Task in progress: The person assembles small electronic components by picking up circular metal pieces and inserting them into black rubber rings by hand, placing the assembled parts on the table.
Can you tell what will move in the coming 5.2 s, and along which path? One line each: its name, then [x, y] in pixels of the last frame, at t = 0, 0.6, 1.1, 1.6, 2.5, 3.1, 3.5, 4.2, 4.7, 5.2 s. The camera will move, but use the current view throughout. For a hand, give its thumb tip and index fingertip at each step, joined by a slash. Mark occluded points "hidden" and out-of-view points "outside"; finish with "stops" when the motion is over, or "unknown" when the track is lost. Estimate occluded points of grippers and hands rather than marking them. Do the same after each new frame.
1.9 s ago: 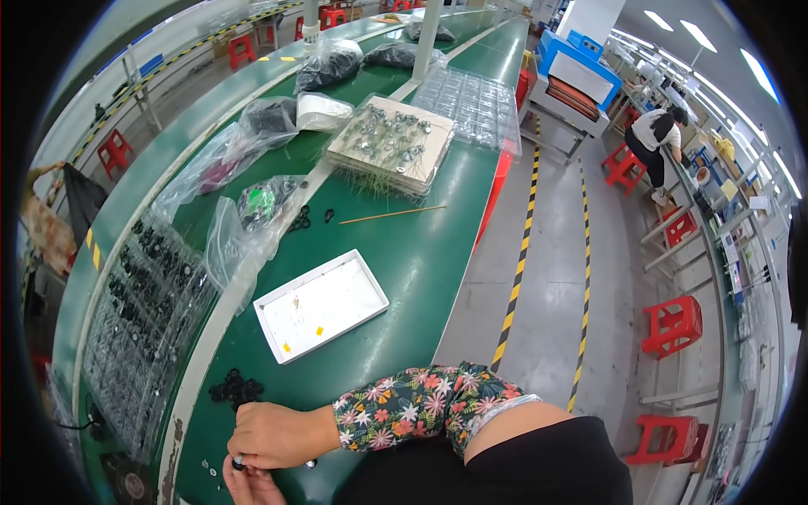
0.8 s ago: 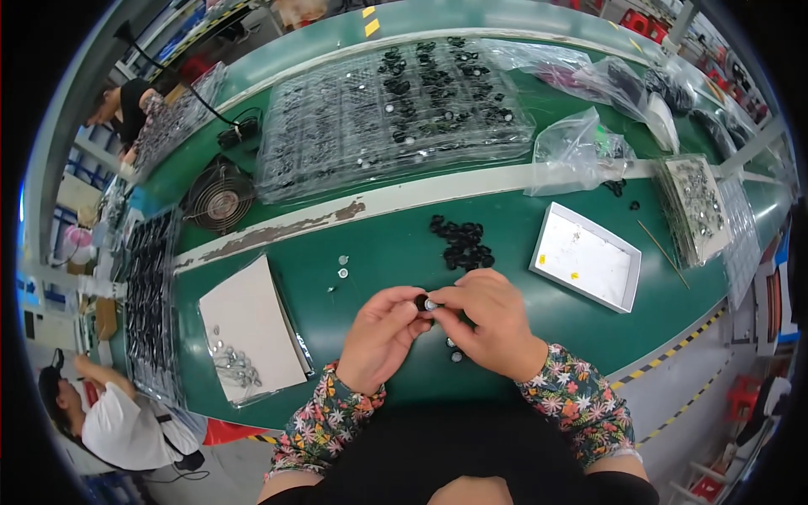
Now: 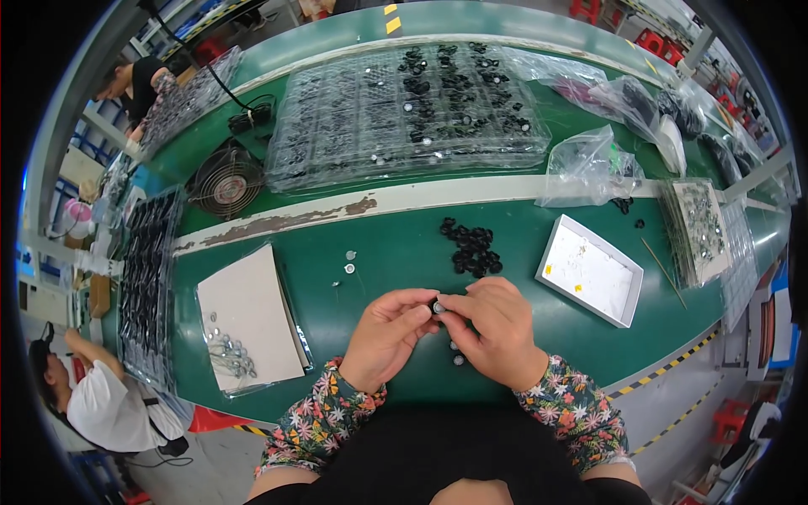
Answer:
left hand: [426, 310]/[437, 292] [428, 316]/[439, 297] [430, 317]/[440, 298] [434, 323]/[444, 304] [414, 313]/[421, 298] [405, 295]/[406, 288] [408, 307]/[410, 300] [435, 313]/[442, 289] [432, 311]/[434, 297] [433, 314]/[440, 288]
right hand: [451, 313]/[452, 304] [449, 316]/[452, 307] [447, 318]/[456, 303] [447, 319]/[455, 303] [428, 312]/[438, 302] [409, 306]/[419, 297] [425, 313]/[436, 310] [452, 306]/[451, 298] [441, 311]/[448, 305] [449, 307]/[447, 299]

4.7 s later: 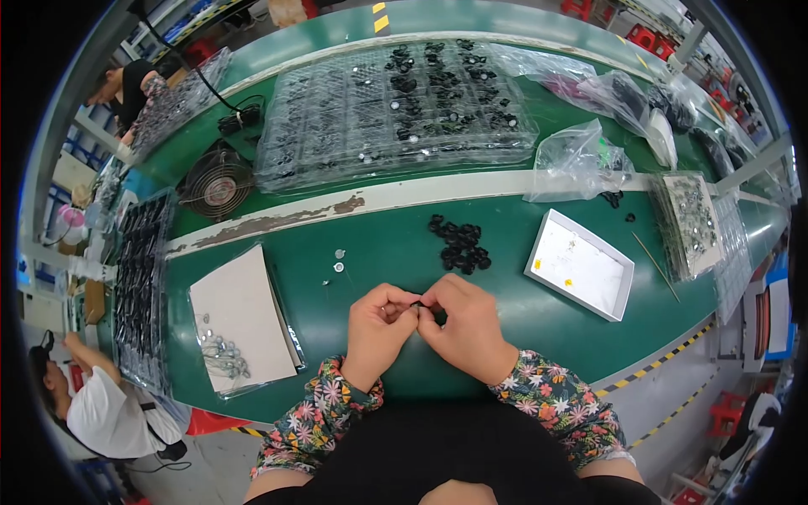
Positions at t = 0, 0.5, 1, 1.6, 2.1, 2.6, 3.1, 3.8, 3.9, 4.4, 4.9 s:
black rubber ring: [418, 304] [420, 299] [418, 301] [440, 318] [441, 326] stops
round metal piece: [419, 301] [416, 299] [414, 301] [438, 315] [441, 326] stops
round metal piece: [338, 266] [338, 266] [338, 266] [338, 266] [338, 262] [338, 259] [417, 296] [429, 303] stops
left hand: [422, 308]/[424, 294] [423, 311]/[429, 285] [422, 314]/[425, 289] [444, 325]/[445, 308] [348, 255]/[345, 249] [346, 260]/[342, 257] [419, 307]/[422, 289] [426, 311]/[431, 294] stops
right hand: [431, 308]/[438, 302] [439, 304]/[437, 296] [447, 307]/[447, 302] [489, 295]/[478, 287] [462, 313]/[460, 309] [456, 313]/[456, 303] [445, 314]/[445, 298] [449, 314]/[448, 305] [450, 314]/[449, 305] [451, 317]/[449, 307] [477, 285]/[480, 278]

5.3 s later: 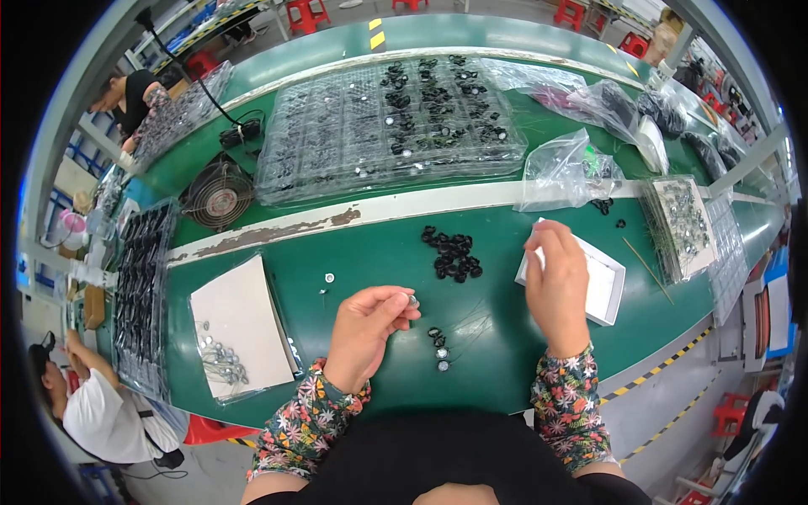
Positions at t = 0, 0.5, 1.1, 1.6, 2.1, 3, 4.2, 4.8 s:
round metal piece: [413, 302] [426, 305] [435, 309] [436, 313] [426, 312] stops
black rubber ring: hidden hidden hidden [423, 260] [416, 305] [420, 310] stops
left hand: [405, 296]/[415, 294] [421, 304]/[428, 298] [425, 293]/[425, 280] [439, 265]/[437, 258] [404, 302]/[419, 288] [414, 317]/[423, 298] [416, 316]/[420, 306] [417, 317]/[426, 302]
right hand: [537, 251]/[537, 248] [440, 318]/[445, 301] [449, 318]/[449, 308] [450, 321]/[450, 310] [441, 320]/[443, 309] [443, 319]/[444, 307] [437, 324]/[437, 311] [435, 317]/[443, 306]

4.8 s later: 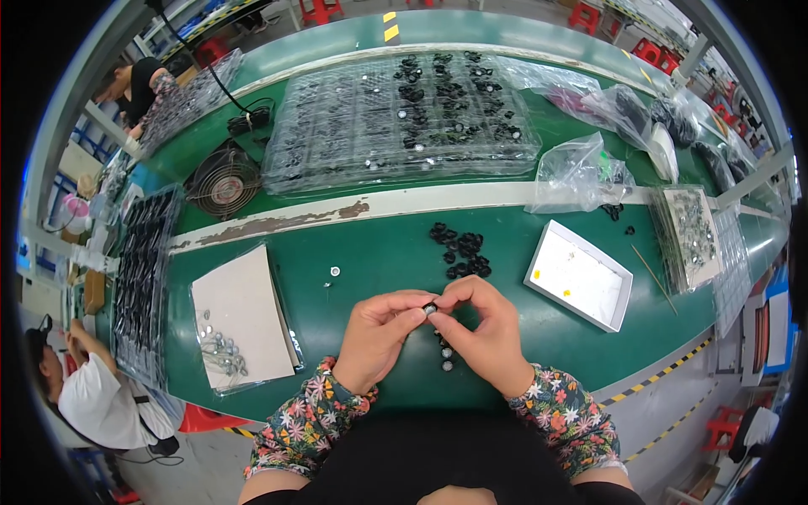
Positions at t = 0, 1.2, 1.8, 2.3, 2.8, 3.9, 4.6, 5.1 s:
left hand: [423, 315]/[433, 300] [428, 312]/[433, 296] [430, 310]/[434, 291] [429, 314]/[435, 288] [422, 311]/[431, 292] [474, 362]/[467, 312] [463, 341]/[464, 332] [465, 340]/[466, 327]
right hand: [442, 316]/[451, 305] [444, 310]/[452, 303] [446, 307]/[453, 302] [450, 309]/[450, 301] [454, 317]/[454, 313] [489, 326]/[478, 305] [492, 356]/[482, 330] [482, 344]/[479, 334]

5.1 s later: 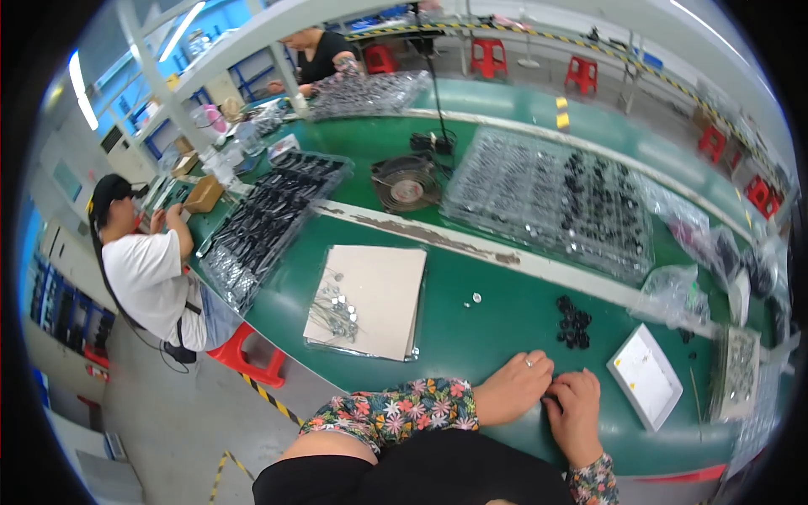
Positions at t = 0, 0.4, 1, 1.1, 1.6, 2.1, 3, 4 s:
bunch of assembled ring parts: hidden hidden hidden hidden [559, 381] [617, 311] [553, 139] [556, 149]
left hand: [544, 393]/[549, 383] [553, 389]/[555, 380] [559, 392]/[561, 383] [559, 396]/[561, 389] [549, 397]/[567, 376] [545, 391]/[559, 369] [550, 394]/[560, 378] [552, 396]/[561, 383]
right hand: [555, 401]/[558, 391] [562, 397]/[563, 391] [567, 392]/[571, 389] [566, 400]/[569, 396] [568, 392]/[570, 394] [631, 311]/[637, 310] [568, 130]/[572, 134] [568, 153]/[567, 148]

